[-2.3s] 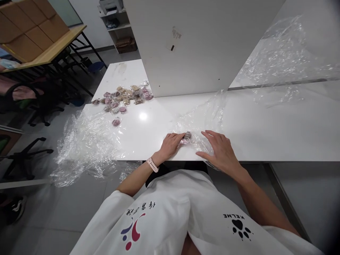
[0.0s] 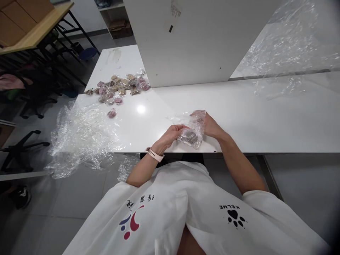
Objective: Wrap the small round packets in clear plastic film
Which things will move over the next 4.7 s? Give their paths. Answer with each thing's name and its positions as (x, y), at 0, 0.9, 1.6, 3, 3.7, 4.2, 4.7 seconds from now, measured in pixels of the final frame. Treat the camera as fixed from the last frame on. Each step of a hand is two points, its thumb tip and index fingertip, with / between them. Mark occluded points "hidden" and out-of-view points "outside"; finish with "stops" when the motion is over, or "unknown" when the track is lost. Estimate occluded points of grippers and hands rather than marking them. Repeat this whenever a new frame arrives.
clear plastic film sheet: hidden hidden hidden (267, 116) (231, 126) (189, 123) (167, 122)
left hand: (189, 131)/(190, 131) (187, 130)/(190, 129) (165, 138)/(165, 130) (163, 131)/(162, 124) (175, 137)/(182, 131) (156, 120)/(154, 119) (137, 96)/(137, 94)
right hand: (192, 128)/(190, 118) (201, 136)/(190, 132) unknown

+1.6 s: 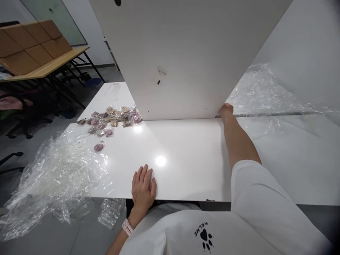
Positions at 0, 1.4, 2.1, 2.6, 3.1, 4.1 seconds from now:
clear plastic film sheet: hidden (244, 214) (219, 179) (173, 175) (146, 180) (146, 180)
left hand: (152, 178)/(152, 169) (148, 177)/(148, 166) (163, 178)/(171, 171) (145, 156)/(143, 155) (127, 132)/(127, 129) (107, 151)/(106, 142)

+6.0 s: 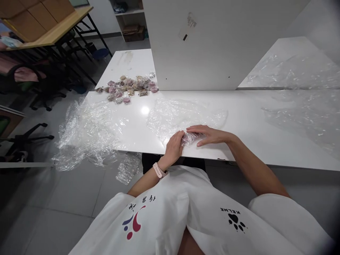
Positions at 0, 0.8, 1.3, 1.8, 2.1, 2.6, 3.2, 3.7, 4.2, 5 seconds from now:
clear plastic film sheet: (183, 122) (187, 125) (185, 129) (186, 128) (195, 141) (190, 138) (261, 88) hidden hidden hidden
pink round packet: (184, 140) (180, 134) (182, 132) (181, 127) (190, 145) (184, 143) (261, 88) hidden hidden hidden
pink round packet: (190, 137) (188, 134) (188, 131) (186, 129) (194, 145) (187, 142) (262, 90) hidden hidden hidden
clear plastic film sheet: hidden hidden hidden hidden hidden hidden hidden (293, 107) (256, 124) (184, 126)
left hand: (182, 143)/(186, 133) (175, 139)/(178, 134) (172, 131)/(179, 125) (180, 125)/(182, 122) (193, 135)/(192, 136) (188, 135)/(188, 138) (174, 139)/(174, 132) (175, 139)/(176, 132) (176, 136)/(175, 129) (149, 123)/(152, 122)
right hand: (195, 145)/(186, 132) (196, 139)/(191, 133) (196, 128)/(195, 125) (192, 135)/(193, 127) (198, 134)/(194, 129) (190, 143)/(192, 127) (260, 84)/(271, 81) (244, 93)/(254, 82) (201, 133)/(197, 132) (221, 123)/(220, 123)

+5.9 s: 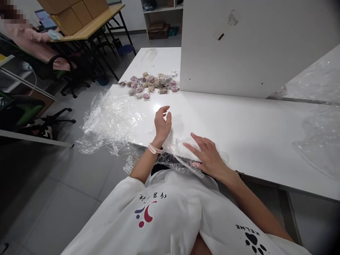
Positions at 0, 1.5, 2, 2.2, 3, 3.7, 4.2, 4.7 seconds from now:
clear plastic film sheet: (183, 147) (208, 141) (205, 137) (205, 137) (205, 137) (211, 137) (213, 132) (214, 131)
pink and brown round packets: hidden hidden hidden hidden (174, 103) (208, 144) stops
left hand: (169, 112)/(170, 108) (192, 123)/(192, 118) (155, 98)/(152, 95) (159, 95)/(158, 86) (175, 109)/(177, 102) (184, 158)/(188, 155) (187, 131)/(186, 132) (204, 145)/(212, 138)
right hand: (190, 159)/(184, 146) (223, 133)/(221, 124) (224, 130)/(223, 122) (224, 130)/(223, 122) (224, 130)/(224, 121) (216, 169)/(214, 160) (222, 141)/(220, 144) (219, 141)/(218, 137)

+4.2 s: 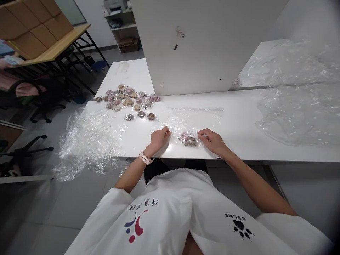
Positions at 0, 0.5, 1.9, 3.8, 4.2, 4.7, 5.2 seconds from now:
clear plastic film sheet: (190, 129) (191, 128) (188, 133) (237, 81) stops
pink and brown round packets: (188, 140) (190, 139) (188, 134) (236, 81) stops
clear plastic film sheet: hidden hidden (290, 120) (290, 120) (301, 123) (183, 135) (181, 126)
left hand: (169, 133)/(168, 134) (186, 142)/(191, 134) (177, 135)/(182, 129) (169, 143)/(171, 137) (170, 144)/(172, 138) (162, 128)/(165, 128) (146, 134)/(140, 134)
right hand: (199, 135)/(199, 138) (197, 136)/(196, 132) (196, 134)/(194, 129) (236, 75)/(239, 76) (264, 124)/(264, 126) (199, 138)/(194, 137) (217, 122)/(212, 120)

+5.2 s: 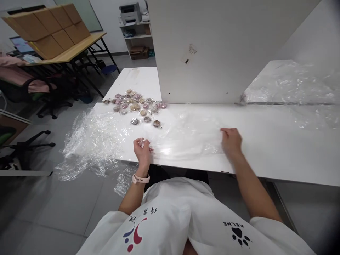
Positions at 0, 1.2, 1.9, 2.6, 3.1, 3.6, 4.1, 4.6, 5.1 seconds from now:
clear plastic film sheet: (186, 135) (206, 138) (206, 138) (208, 143) (208, 137) (210, 135) (207, 132) (203, 141) (203, 141)
brown round packets: (156, 123) (152, 120) (185, 133) (198, 158) (199, 153) (201, 140) (196, 139) (196, 145) (196, 141)
left hand: (151, 140)/(145, 139) (155, 127)/(153, 120) (193, 139)/(191, 135) (192, 173)/(197, 155) (188, 146)/(187, 147) (190, 138)/(197, 136) (156, 127)/(161, 125) (192, 143)/(190, 139) (186, 139)/(186, 140)
right hand: (222, 133)/(217, 131) (203, 171)/(200, 166) (219, 172)/(217, 167) (211, 172)/(209, 169) (208, 155)/(201, 153) (211, 137)/(210, 136) (200, 143)/(198, 135) (202, 143)/(202, 142) (206, 146)/(204, 146)

